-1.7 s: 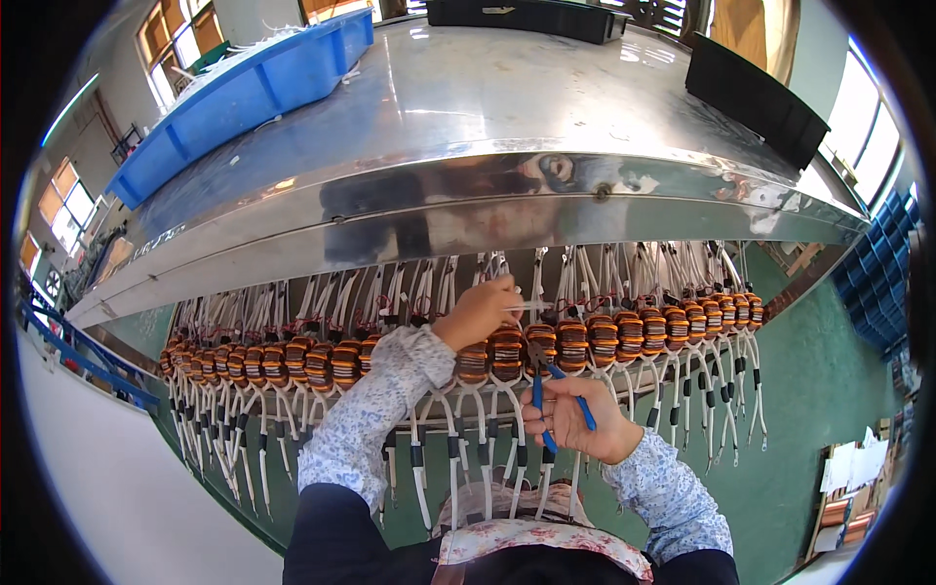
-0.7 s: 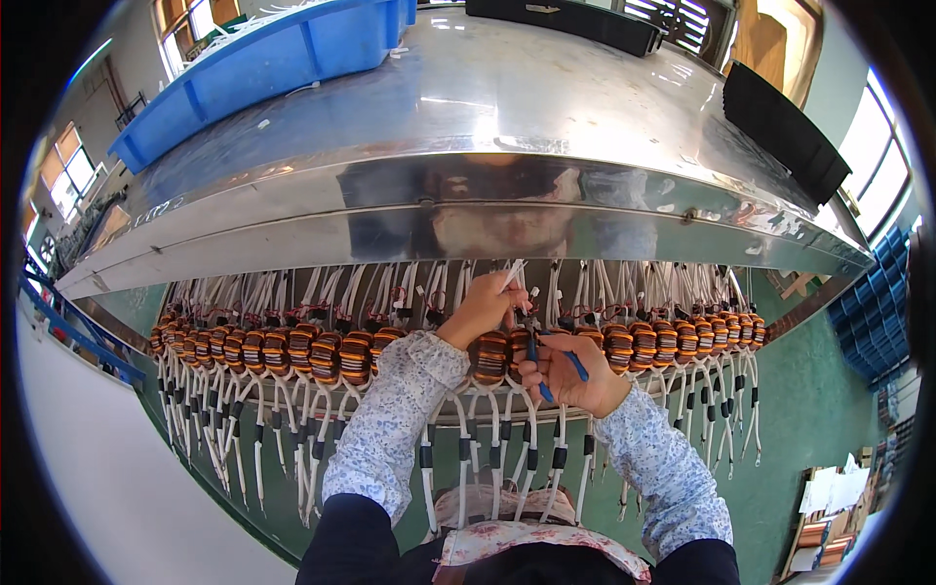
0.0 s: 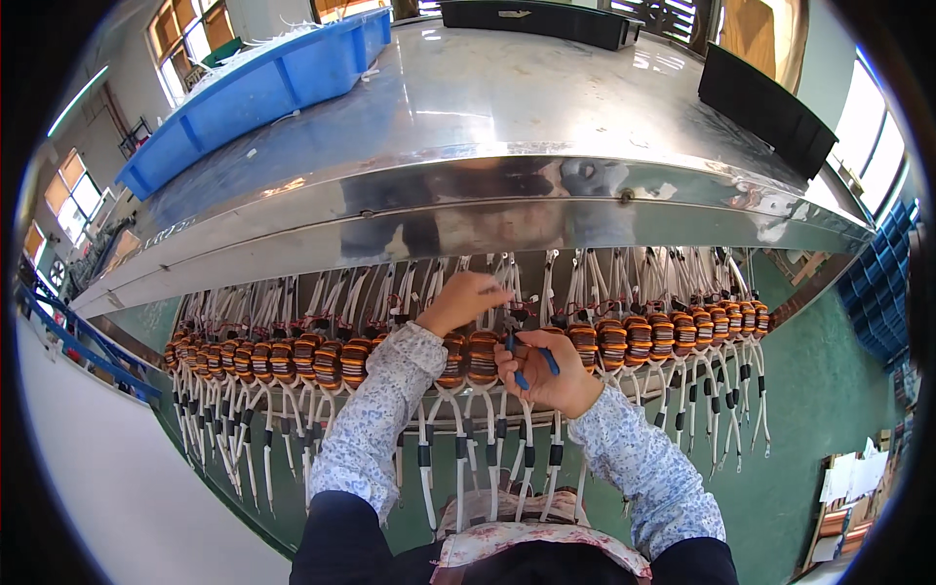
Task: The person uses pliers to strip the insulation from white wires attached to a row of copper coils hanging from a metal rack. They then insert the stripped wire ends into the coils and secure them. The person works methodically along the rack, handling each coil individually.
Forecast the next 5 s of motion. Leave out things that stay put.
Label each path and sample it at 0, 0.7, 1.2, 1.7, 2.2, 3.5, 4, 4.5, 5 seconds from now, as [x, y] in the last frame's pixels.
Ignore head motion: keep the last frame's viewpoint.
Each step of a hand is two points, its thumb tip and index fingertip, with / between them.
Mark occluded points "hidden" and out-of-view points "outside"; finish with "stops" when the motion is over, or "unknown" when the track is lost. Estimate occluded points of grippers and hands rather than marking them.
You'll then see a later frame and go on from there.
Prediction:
blue-handled cutting pliers: [522, 352] [529, 360] [537, 374] [513, 346] [501, 343] [593, 381] [666, 399] stops
bunch of short white strips: [493, 290] [507, 298] [513, 307] [481, 270] [484, 277] [507, 314] [551, 303] [553, 307] [553, 312]
left hand: [507, 295]/[500, 296] [499, 315]/[497, 304] [498, 311]/[496, 302] [495, 284]/[492, 294] [499, 284]/[496, 295] [536, 263]/[535, 277] [556, 318]/[544, 305] [554, 315]/[537, 310] [553, 322]/[529, 309]
right hand: [522, 333]/[503, 344] [529, 343]/[508, 350] [538, 363]/[512, 377] [516, 341]/[487, 354] [506, 324]/[477, 338] [596, 378]/[574, 398] [667, 396]/[648, 412] stops

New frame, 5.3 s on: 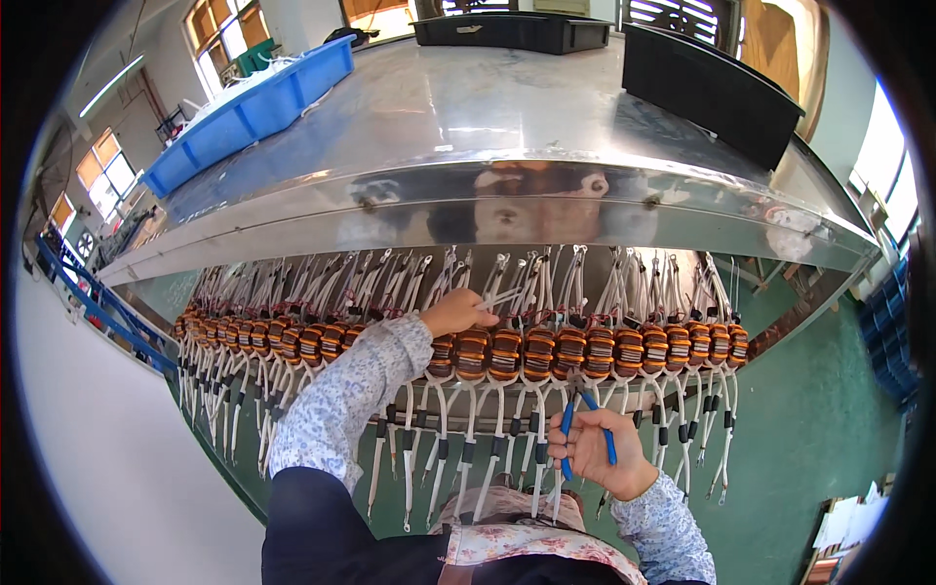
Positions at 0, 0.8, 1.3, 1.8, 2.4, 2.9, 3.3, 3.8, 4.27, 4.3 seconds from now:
blue-handled cutting pliers: [582, 415] [545, 342] [533, 337] [524, 329] [532, 336] [529, 336] [540, 332] [533, 335] stops
bunch of short white strips: [499, 298] [477, 296] stops
right hand: [586, 412]/[560, 422] [570, 345]/[559, 310] [551, 331]/[543, 305] [545, 322]/[542, 305] [553, 336]/[550, 319] [552, 336]/[546, 315] [561, 342]/[554, 314] [556, 342]/[548, 315] [555, 346]/[551, 326] [556, 347]/[550, 324]

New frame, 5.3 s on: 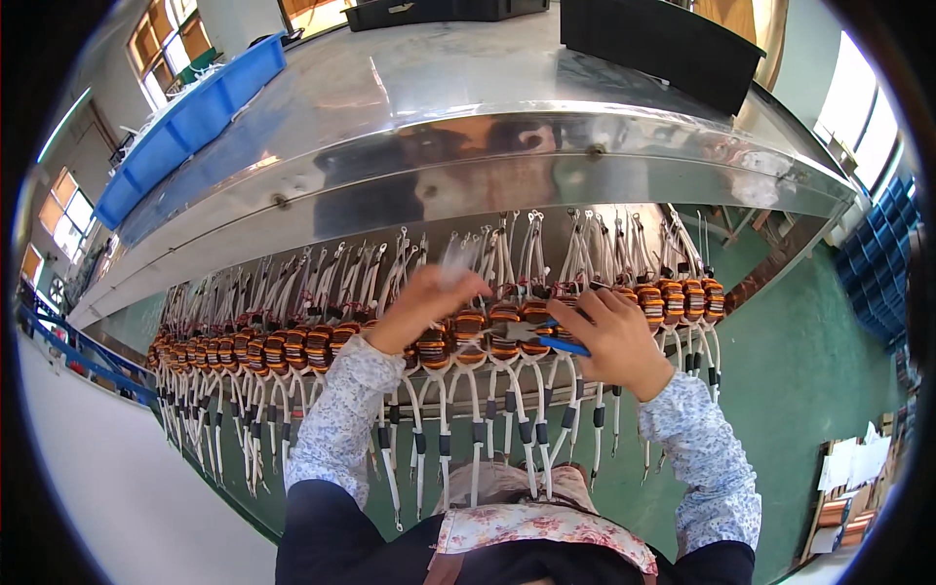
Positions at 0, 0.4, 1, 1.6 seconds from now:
blue-handled cutting pliers: [553, 339] [572, 327] [556, 360] [524, 384]
bunch of short white strips: [458, 263] [461, 287] [497, 313] [496, 304]
left hand: [470, 283]/[477, 291] [486, 308]/[478, 318] [475, 302]/[484, 301] [474, 297]/[478, 292]
right hand: [587, 339]/[563, 301] [594, 339]/[584, 299] [565, 384]/[563, 347] [521, 405]/[515, 384]

